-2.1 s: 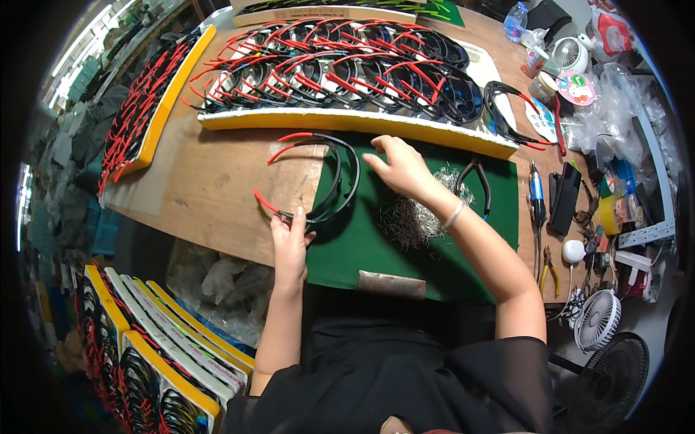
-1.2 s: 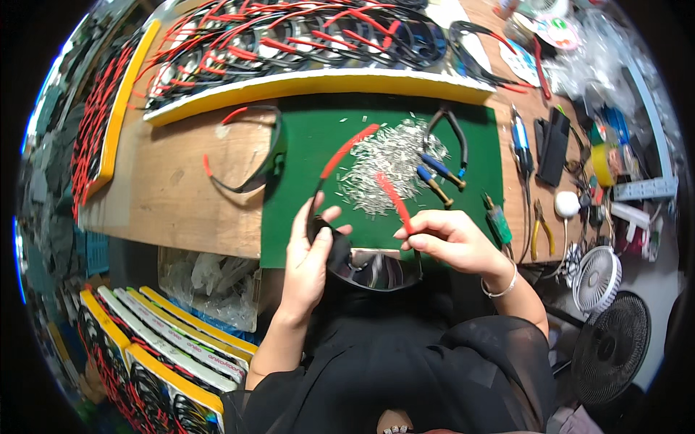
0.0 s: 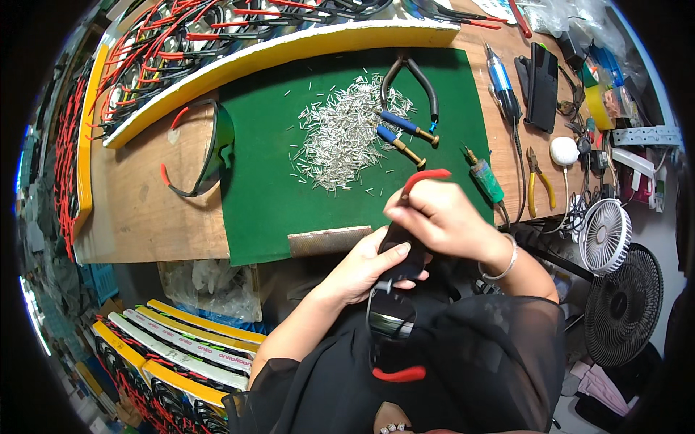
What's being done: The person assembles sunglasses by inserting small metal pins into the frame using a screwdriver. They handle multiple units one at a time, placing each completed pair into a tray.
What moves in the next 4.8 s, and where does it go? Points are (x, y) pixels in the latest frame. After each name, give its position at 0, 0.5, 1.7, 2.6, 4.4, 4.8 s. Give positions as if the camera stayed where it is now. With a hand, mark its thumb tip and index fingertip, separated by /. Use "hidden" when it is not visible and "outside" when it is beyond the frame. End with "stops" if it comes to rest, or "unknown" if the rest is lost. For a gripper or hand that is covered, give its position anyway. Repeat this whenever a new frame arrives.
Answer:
black sunglasses with red temple tips: (391, 291) (395, 216) (337, 184) (341, 187) stops
blue and brass screwdriver: (400, 145) (400, 145) (399, 239) (400, 236) (395, 235) (401, 237)
left hand: (407, 242)/(415, 237) (383, 244)/(393, 247) (357, 217)/(367, 237) stops
right hand: (401, 209)/(400, 205) (403, 219)/(397, 168) (403, 245)/(406, 238) (406, 244)/(404, 234) (398, 247)/(413, 234) (398, 242)/(409, 234)

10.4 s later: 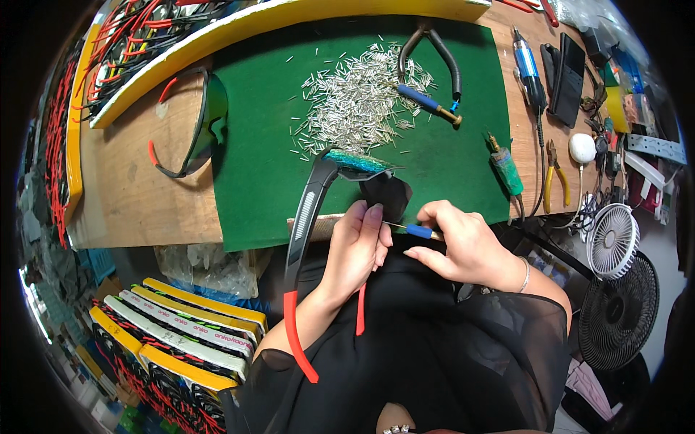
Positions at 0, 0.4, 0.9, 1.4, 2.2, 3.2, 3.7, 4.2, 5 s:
black sunglasses with red temple tips: (364, 168) (365, 167) (366, 166) (365, 164) (386, 212) (379, 184) (416, 179) (407, 202) (311, 250)
blue and brass screwdriver: (424, 232) (415, 231) (425, 233) (414, 230) (424, 244) (390, 103) stops
green-handled pin tool: (505, 169) (505, 169) (505, 169) (505, 169) (505, 169) (505, 169) (505, 169) (505, 169) (494, 155)
left hand: (377, 204)/(381, 221) (376, 204)/(380, 222) (376, 205)/(382, 219) (378, 205)/(382, 222) (388, 234)/(396, 247) (392, 220)/(404, 229) (397, 246)/(411, 235) (396, 239)/(411, 236) (366, 245)/(385, 247)
right hand: (418, 239)/(427, 225) (414, 243)/(425, 227) (415, 236)/(428, 228) (417, 246)/(426, 223) (399, 258)/(404, 223) (418, 223)/(415, 202) (427, 207)/(418, 200) (425, 218)/(420, 209) (488, 164)/(496, 138)

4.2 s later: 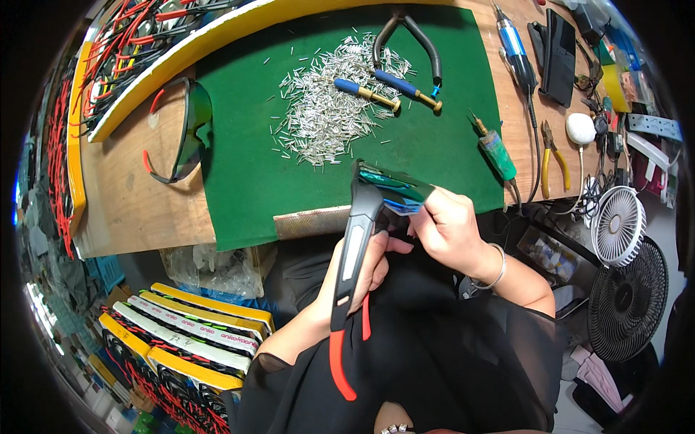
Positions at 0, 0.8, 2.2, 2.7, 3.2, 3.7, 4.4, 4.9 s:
black sunglasses with red temple tips: (391, 193) (295, 246) (298, 189) (312, 176) (319, 175) (328, 172) (329, 171) (322, 158)
green-handled pin tool: (496, 153) (482, 139) (416, 183) (405, 231) (404, 227) (385, 223) (376, 224) (378, 225)
left hand: (383, 232)/(398, 228) (350, 239)/(370, 240) (343, 206)/(362, 217) (346, 202)/(364, 218) (347, 204)/(365, 222) (347, 203)/(365, 217) (345, 203)/(364, 231) (341, 199)/(360, 214)
right hand: (409, 208)/(404, 200) (476, 150)/(482, 121) (407, 191)/(390, 160) (409, 241)/(380, 219) (398, 233)/(384, 213) (393, 226)/(400, 222) (378, 228)/(392, 222) (387, 225)/(395, 214)

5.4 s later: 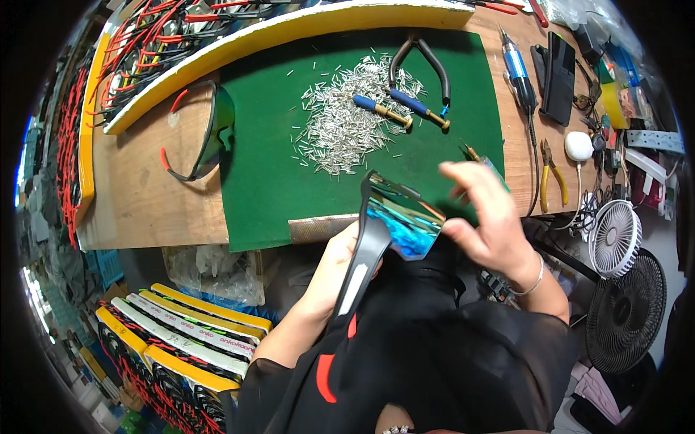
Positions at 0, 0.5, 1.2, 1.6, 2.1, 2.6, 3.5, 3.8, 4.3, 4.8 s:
black sunglasses with red temple tips: (400, 215) (384, 169) (379, 268) (274, 253) (177, 250) (176, 213) (176, 213) (176, 213) (176, 213) (200, 208)
black sunglasses with red temple tips: (219, 132) (219, 132) (219, 132) (219, 132) (250, 171) (290, 223) (351, 269) (370, 288) (228, 268) (204, 212)
left hand: (382, 238)/(392, 227) (384, 240)/(388, 216) (384, 223)/(388, 199) (256, 223)/(256, 197) (153, 242)/(157, 237) (230, 212)/(214, 186) (343, 208)/(348, 184) (383, 221)/(394, 205) (192, 235)/(193, 217) (151, 197)/(157, 189)
right hand: (436, 213)/(447, 167) (397, 198)/(396, 199) (400, 195)/(396, 181) (327, 160)/(317, 138) (288, 163)/(281, 155) (337, 225)/(307, 206) (447, 248)/(426, 222) (389, 205)/(385, 193) (389, 197)/(383, 177) (256, 228)/(240, 200)

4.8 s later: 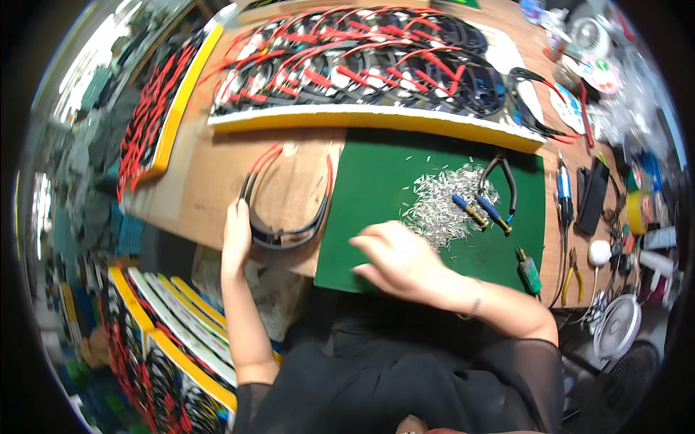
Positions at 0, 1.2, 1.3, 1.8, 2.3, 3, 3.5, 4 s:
black sunglasses with red temple tips: (280, 235) (494, 37) (495, 37) (497, 36) (502, 36) (485, 42) (494, 47) (494, 47)
black sunglasses with red temple tips: (280, 240) (496, 45) (496, 45) (498, 43) (503, 43) (487, 50) (499, 54) (499, 54)
black sunglasses with red temple tips: hidden (475, 40) (475, 40) (475, 40) (472, 34) outside (337, 166) (331, 210)
black sunglasses with red temple tips: hidden (463, 36) (463, 36) (463, 36) (461, 30) outside (329, 174) (339, 206)
left hand: (239, 205)/(241, 200) (317, 207)/(312, 199) (317, 208)/(313, 199) (361, 108)/(358, 94) (476, 55)/(467, 50) outside (300, 222)/(298, 205) (278, 229)/(286, 202)
right hand: (358, 272)/(355, 246) (495, 53)/(500, 50) (495, 58)/(499, 58) (505, 60)/(504, 59) (509, 55)/(511, 57) (492, 72)/(491, 68) (518, 70)/(525, 63) (481, 272)/(481, 248)

